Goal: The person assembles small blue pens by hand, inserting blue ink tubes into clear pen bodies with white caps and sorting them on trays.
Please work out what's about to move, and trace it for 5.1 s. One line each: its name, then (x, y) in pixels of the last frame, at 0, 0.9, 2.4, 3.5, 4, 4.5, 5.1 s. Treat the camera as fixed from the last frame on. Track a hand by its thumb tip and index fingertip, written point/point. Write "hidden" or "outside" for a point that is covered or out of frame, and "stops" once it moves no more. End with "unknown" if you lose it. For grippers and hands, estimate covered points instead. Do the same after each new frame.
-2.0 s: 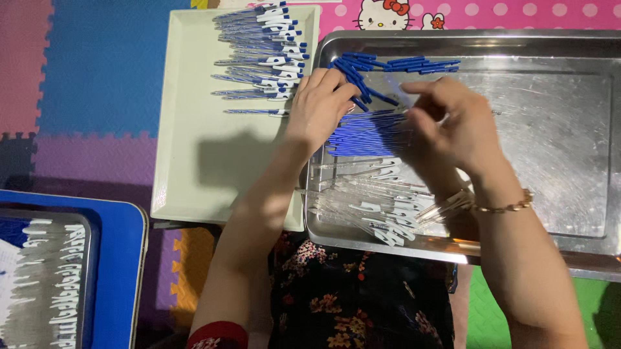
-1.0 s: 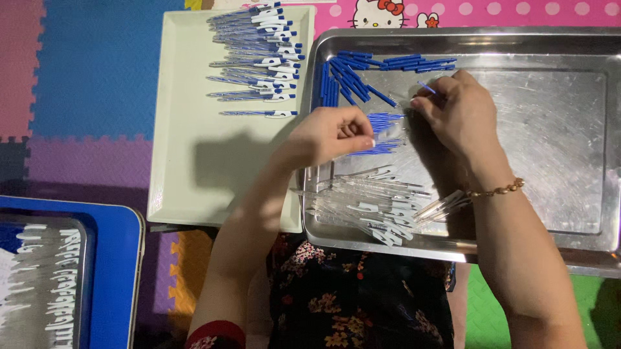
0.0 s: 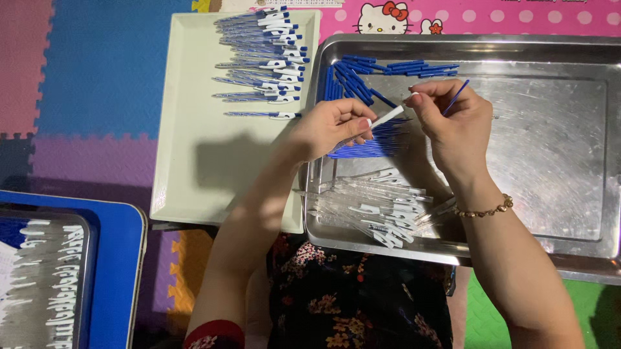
clear pen body with white clip: (374, 124) (370, 123) (361, 111) (368, 122) stops
short blue pen plunger: hidden hidden (414, 86) (422, 94) (414, 98) (410, 99) (407, 102)
left hand: (368, 122)/(375, 118) (366, 119)/(374, 121) (357, 103)/(366, 104) (365, 117)/(373, 119) (365, 118)/(373, 118) (364, 123)/(372, 118) (367, 124)/(375, 115)
right hand: (411, 91)/(417, 87) (484, 80)/(434, 58) (415, 102)/(426, 67) (424, 92)/(433, 81) (414, 94)/(437, 88) (422, 93)/(428, 89) (411, 98)/(416, 96)

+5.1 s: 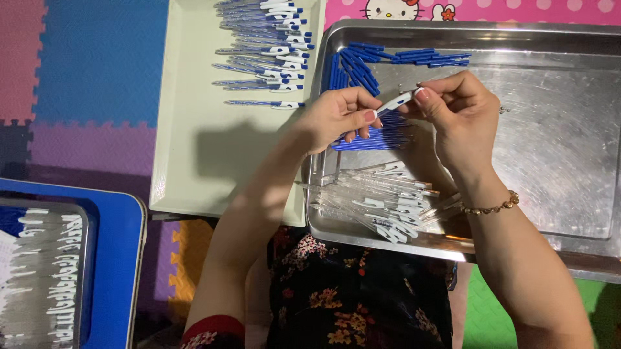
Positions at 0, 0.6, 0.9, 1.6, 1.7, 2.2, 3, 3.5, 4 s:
right hand: (420, 88)/(426, 86) (414, 97)/(418, 92) (413, 101)/(416, 95) (419, 91)/(418, 90) (419, 91)/(418, 90) (418, 96)/(423, 99) (420, 92)/(421, 103) (415, 92)/(416, 101) (417, 92)/(417, 93)

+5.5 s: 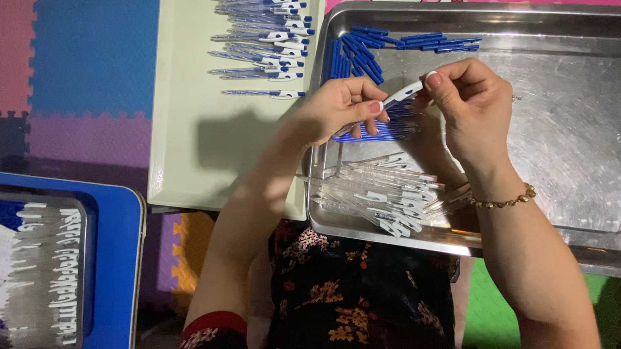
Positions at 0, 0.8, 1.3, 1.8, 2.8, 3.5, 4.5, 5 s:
clear pen body with white clip: (384, 104) (245, 41) hidden hidden hidden hidden hidden hidden
clear pen body with white clip: hidden hidden hidden hidden hidden (389, 141) (383, 99) (373, 69)
left hand: (380, 108)/(386, 104) (251, 37)/(253, 26) (357, 86)/(361, 81) (368, 115)/(365, 108) (387, 152)/(380, 149) (382, 142)/(384, 142) (370, 111)/(391, 90) (359, 93)/(373, 62)
right hand: (426, 73)/(430, 84) (461, 59)/(460, 59) (395, 83)/(398, 73) (447, 84)/(440, 81) (424, 131)/(423, 117) (445, 110)/(454, 101) (422, 80)/(432, 77) (387, 116)/(387, 110)

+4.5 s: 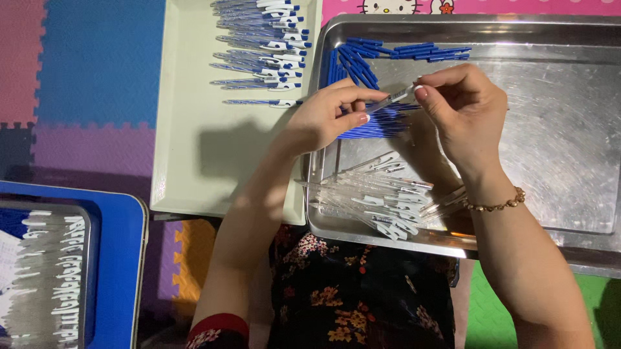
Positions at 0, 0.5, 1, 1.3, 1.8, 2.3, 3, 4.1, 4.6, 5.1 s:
clear pen body with white clip: (378, 106) (368, 77) (365, 74) (384, 108) (385, 111) (377, 90) (369, 75) (384, 106) stops
thin blue ink tube: hidden hidden (441, 81) (479, 58) (479, 60) (373, 94) hidden hidden hidden hidden
short blue pen plunger: hidden hidden hidden hidden hidden hidden (401, 81) (443, 73) (438, 76) (433, 76)
left hand: (366, 117)/(386, 97) (356, 100)/(368, 70) (355, 99)/(365, 68) (371, 120)/(387, 101) (371, 121)/(390, 103) (365, 107)/(376, 82) (358, 96)/(367, 68) (372, 117)/(388, 99) stops
right hand: (415, 87)/(425, 84) (384, 122)/(383, 116) (415, 97)/(439, 52) (461, 64)/(544, 19) (458, 64)/(546, 23) (416, 77)/(412, 50) (415, 81)/(409, 75) (443, 77)/(465, 56) (442, 76)/(458, 61) (439, 74)/(440, 64)

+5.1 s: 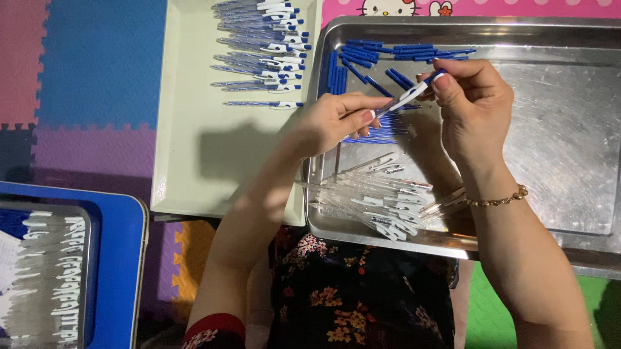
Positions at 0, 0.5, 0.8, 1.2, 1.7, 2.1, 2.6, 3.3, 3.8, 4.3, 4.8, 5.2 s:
clear pen body with white clip: (388, 108) (386, 119) (387, 123) (388, 123) (385, 124) (386, 127) (386, 122) (383, 121) (240, 49) hidden hidden hidden
short blue pen plunger: (433, 78) (428, 85) (429, 91) (433, 91) (427, 91) (427, 90) (427, 89) hidden hidden hidden hidden hidden
left hand: (370, 115)/(389, 99) (373, 125)/(394, 117) (374, 127)/(395, 120) (374, 126)/(394, 120) (374, 127)/(394, 118) (374, 131)/(393, 122) (378, 129)/(395, 118) (377, 128)/(394, 115) (235, 54)/(243, 38) (342, 84)/(345, 80) (360, 129)/(354, 122) (362, 114)/(362, 109)
right hand: (438, 76)/(439, 66) (429, 87)/(427, 79) (429, 94)/(426, 84) (434, 93)/(426, 84) (429, 90)/(435, 95) (428, 101)/(432, 101) (432, 87)/(432, 90) (424, 87)/(430, 85) (438, 77)/(437, 77) (414, 93)/(415, 85) (394, 125)/(394, 114) (386, 119)/(387, 114)

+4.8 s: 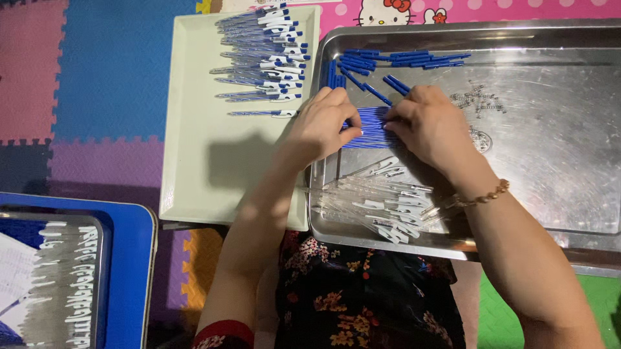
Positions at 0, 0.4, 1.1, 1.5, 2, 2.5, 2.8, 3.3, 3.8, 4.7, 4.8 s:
clear pen body with white clip: hidden hidden (376, 175) (380, 125) (377, 123) (376, 121) (376, 117) (378, 124) (371, 107) stops
thin blue ink tube: hidden (366, 117) (425, 81) (427, 102) (473, 97) (466, 99) (469, 100) (471, 102) hidden hidden hidden
short blue pen plunger: hidden hidden hidden hidden hidden hidden hidden hidden hidden (432, 71) (445, 71)
left hand: (360, 134)/(354, 127) (361, 119)/(360, 114) (389, 188)/(385, 185) (370, 135)/(376, 121) (369, 132)/(382, 110) (370, 132)/(383, 109) (371, 130)/(380, 104) (374, 136)/(386, 117) (371, 126)/(376, 106) (369, 115)/(375, 93) (370, 119)/(377, 97)
right hand: (394, 129)/(393, 118) (385, 123)/(386, 119) (442, 100)/(444, 98) (420, 109)/(426, 102) (421, 86)/(422, 73) (410, 90)/(415, 83) (464, 67)/(417, 65) (471, 77)/(427, 47) (423, 102)/(420, 44) (422, 88)/(438, 69) (434, 84)/(466, 41)

